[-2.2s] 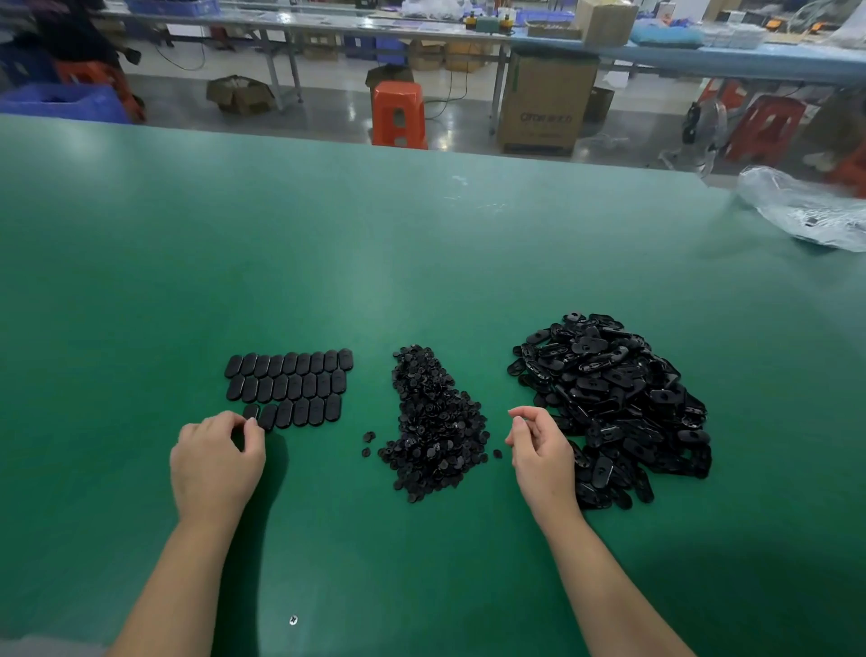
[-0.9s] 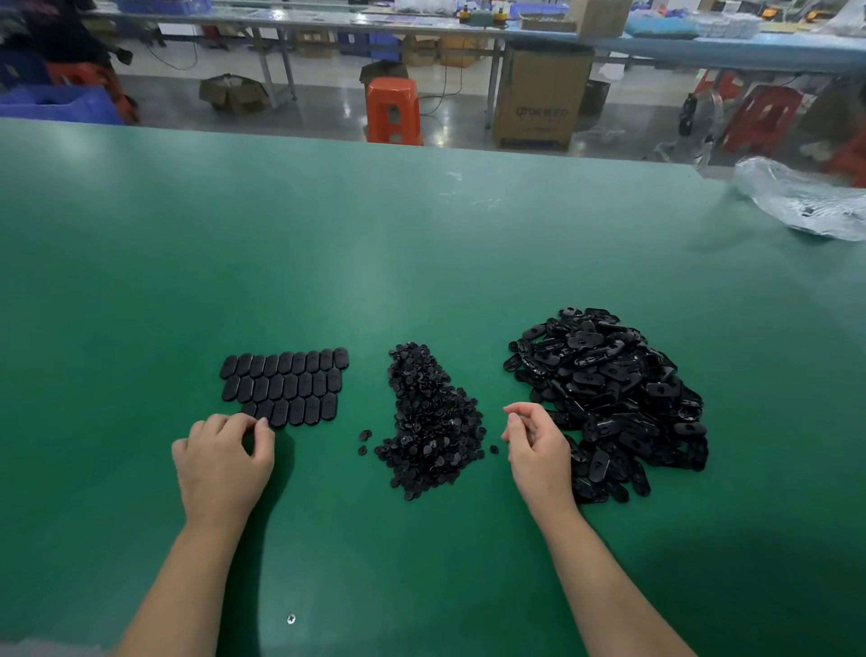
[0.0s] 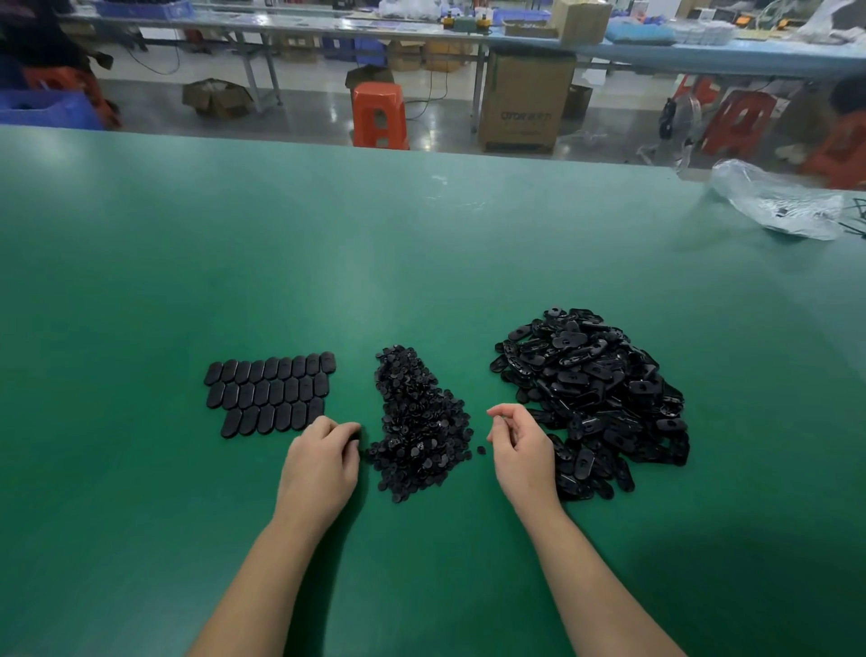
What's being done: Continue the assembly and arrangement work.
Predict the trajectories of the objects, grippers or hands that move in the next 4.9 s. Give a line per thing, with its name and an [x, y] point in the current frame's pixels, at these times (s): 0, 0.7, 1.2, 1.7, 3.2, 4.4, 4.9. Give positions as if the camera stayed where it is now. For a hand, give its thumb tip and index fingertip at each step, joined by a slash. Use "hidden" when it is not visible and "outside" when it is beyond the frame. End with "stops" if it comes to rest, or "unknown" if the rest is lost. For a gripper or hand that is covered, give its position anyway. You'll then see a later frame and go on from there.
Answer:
black oval plastic shell: hidden hidden [534, 408] [527, 400] [491, 408] [497, 410] [499, 410]
small black round button: [355, 436] hidden hidden hidden [479, 405] hidden hidden
left hand: [349, 442]/[354, 428] [362, 421]/[361, 429] [358, 426]/[360, 424] [345, 426]/[352, 414] [472, 406]/[477, 403] [482, 409]/[488, 410] [484, 407]/[491, 409]
right hand: [498, 421]/[486, 419] [495, 422]/[483, 421] [534, 417]/[536, 402] [510, 398]/[511, 384] [488, 418]/[483, 409] [498, 421]/[487, 406] [498, 419]/[493, 406]

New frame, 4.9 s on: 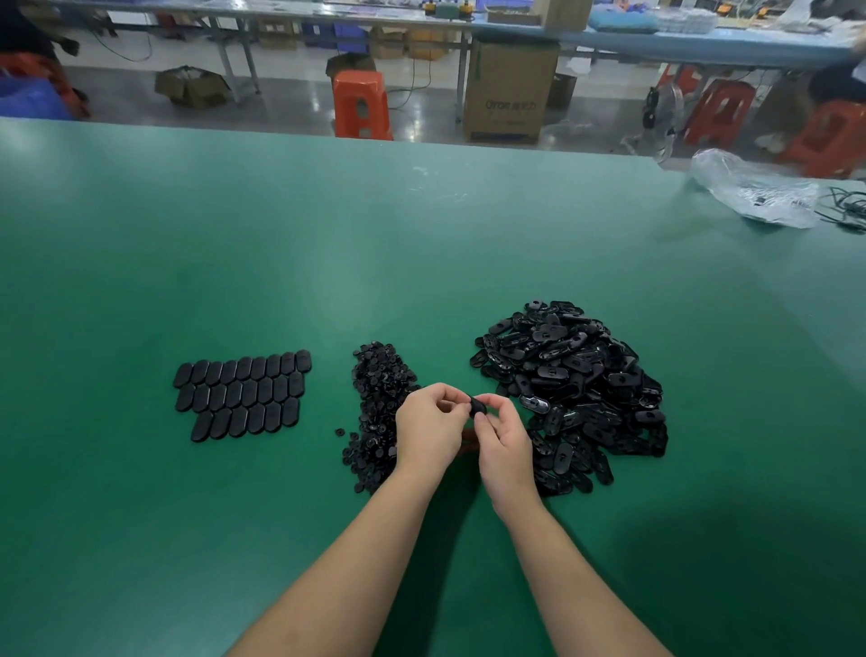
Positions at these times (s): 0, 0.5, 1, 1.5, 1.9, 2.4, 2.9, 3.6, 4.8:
black oval plastic shell: [478, 406] [473, 407] [473, 403] [474, 407] [473, 408] [472, 410] [289, 396] [183, 432] [182, 427]
left hand: [462, 403]/[469, 406] [467, 404]/[456, 399] [468, 403]/[466, 403] [459, 408]/[467, 407] [461, 411]/[462, 413] [457, 411]/[466, 387] [288, 413]/[281, 399] [172, 446]/[168, 446] [333, 429]/[336, 417]

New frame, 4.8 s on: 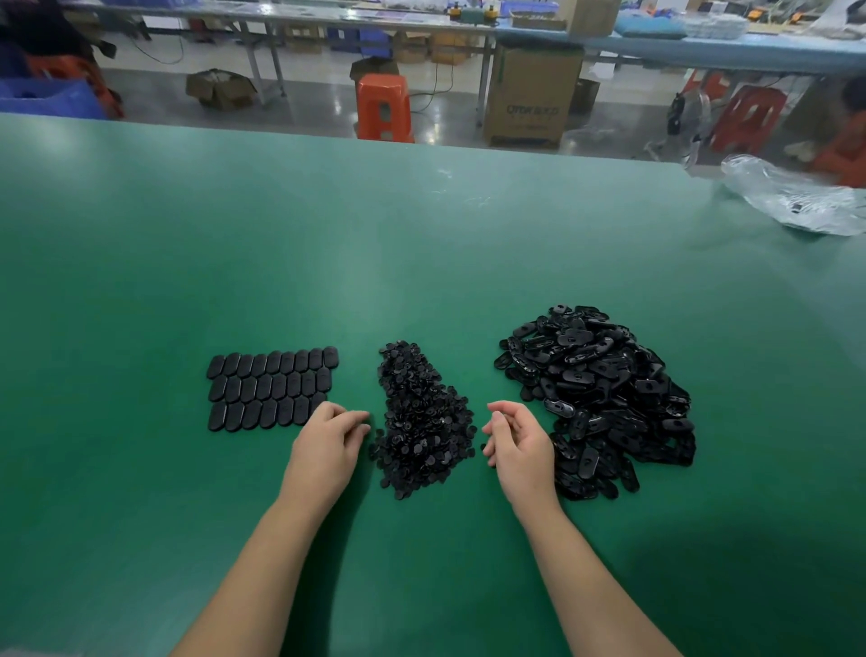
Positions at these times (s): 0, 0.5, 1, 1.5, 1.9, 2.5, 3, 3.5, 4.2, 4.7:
black oval plastic shell: hidden hidden hidden [567, 403] [520, 396] [494, 413] [499, 407] stops
small black round button: [367, 428] hidden hidden hidden hidden hidden [478, 402] hidden hidden hidden
left hand: [359, 425]/[362, 413] [369, 403]/[366, 417] [368, 407]/[371, 404] [368, 405]/[372, 402] [370, 407]/[372, 398] [362, 408]/[370, 397] [474, 406]/[479, 402] [489, 408]/[498, 409] [499, 410]/[496, 412] [495, 412]/[493, 416]
right hand: [496, 416]/[487, 411] [495, 420]/[482, 415] [555, 396]/[560, 385] [565, 403]/[559, 398] [534, 398]/[522, 391] [498, 412]/[505, 413] [508, 410]/[501, 403] stops

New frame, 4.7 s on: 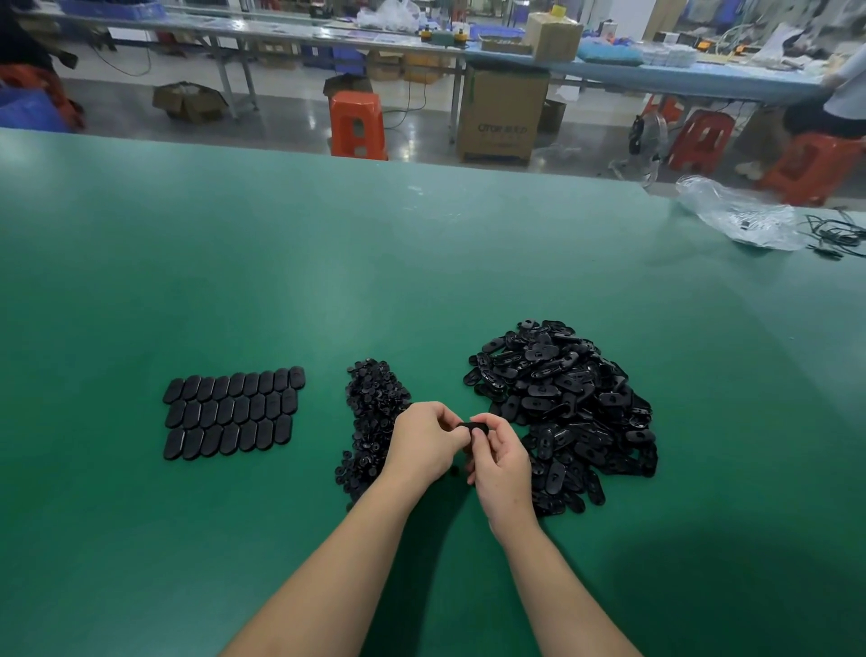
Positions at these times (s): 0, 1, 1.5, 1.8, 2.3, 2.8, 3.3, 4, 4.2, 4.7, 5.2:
black oval plastic shell: [472, 428] [476, 430] [383, 418] [269, 470] [274, 460] stops
black oval plastic shell: hidden hidden hidden hidden hidden hidden hidden [513, 391] [502, 393] [466, 423] [462, 427]
left hand: [463, 430]/[461, 434] [465, 431]/[469, 413] [380, 434]/[372, 411] [268, 479]/[258, 487] [285, 459]/[264, 473] [347, 431]/[350, 432] [355, 442]/[353, 440] [350, 436]/[351, 442] [338, 437]/[346, 436] [343, 443]/[348, 435] [347, 435]/[348, 439]
right hand: [475, 433]/[468, 428] [477, 429]/[470, 425] [480, 426]/[470, 416] [475, 430]/[465, 422] [473, 435]/[463, 428] [471, 434]/[461, 430] [494, 405]/[503, 396] [513, 388]/[514, 387] [492, 389]/[485, 388] [469, 432]/[466, 419] [469, 436]/[464, 426]

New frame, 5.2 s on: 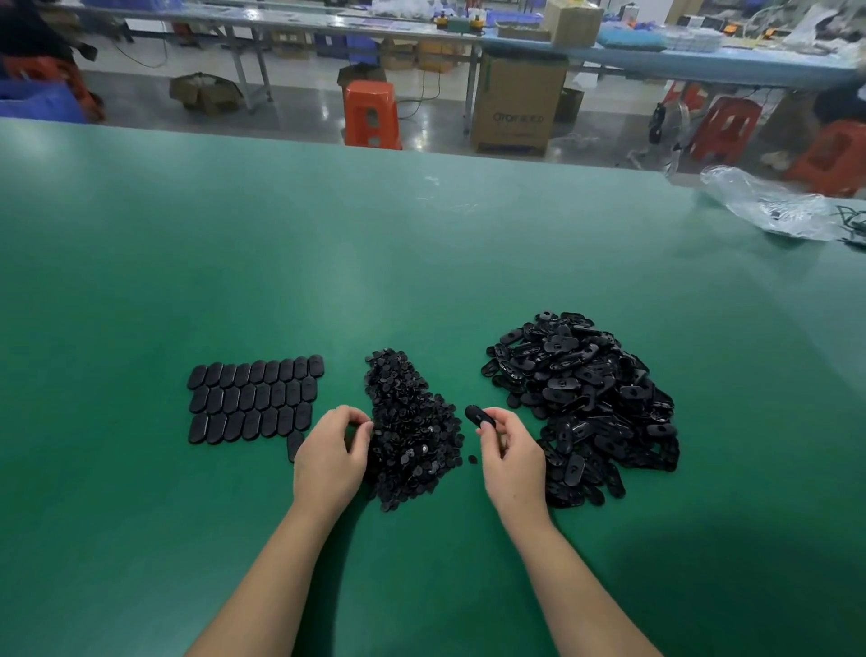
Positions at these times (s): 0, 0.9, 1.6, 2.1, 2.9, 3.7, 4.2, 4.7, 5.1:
black oval plastic shell: [480, 417] [477, 418] [482, 417] [479, 418] [484, 423] [489, 422] [485, 426] [292, 446] [265, 456]
left hand: [366, 423]/[368, 427] [435, 405]/[436, 398] [469, 418]/[477, 419] [478, 424]/[470, 417] [472, 425]/[468, 428] [471, 423]/[477, 423] [473, 428]/[475, 422] [302, 445]/[292, 439] [275, 449]/[262, 458]

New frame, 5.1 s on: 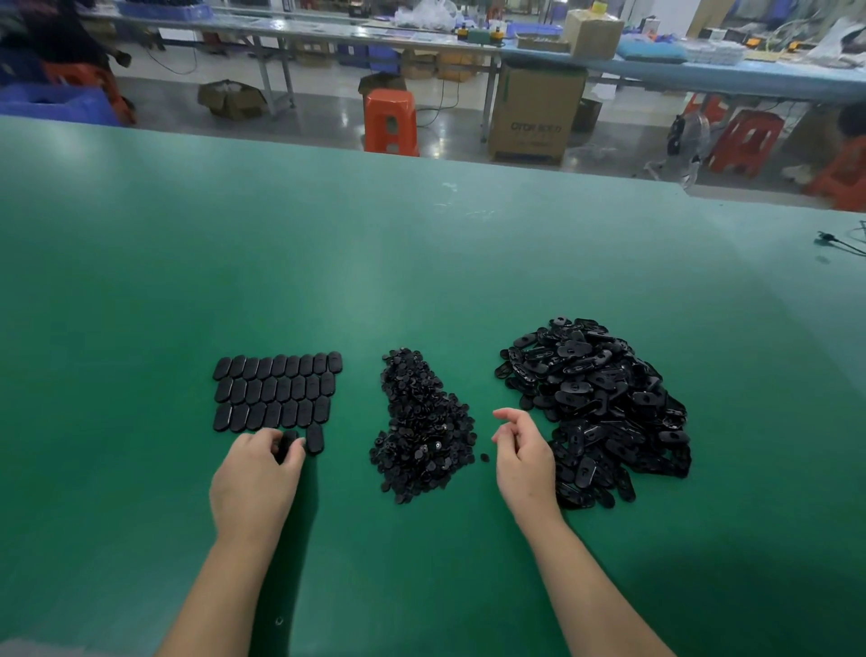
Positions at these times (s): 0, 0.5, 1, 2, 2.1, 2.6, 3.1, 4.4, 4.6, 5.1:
black oval plastic shell: hidden hidden hidden [506, 416] [499, 419] [497, 434] [500, 435] [502, 432] [497, 433] [504, 432]
left hand: [295, 440]/[281, 448] [379, 430]/[380, 426] [376, 438]/[379, 435] [371, 428]/[376, 438] [372, 432]/[377, 433] [375, 439]/[383, 428] [399, 424]/[404, 408] [490, 432]/[494, 432] [496, 431]/[488, 422] [494, 433]/[497, 433]
right hand: [506, 428]/[493, 418] [507, 429]/[492, 421] [524, 417]/[513, 410] [501, 422]/[498, 414] [493, 425]/[490, 415] [493, 437]/[507, 408] [514, 433]/[503, 430] [510, 438]/[492, 427] stops

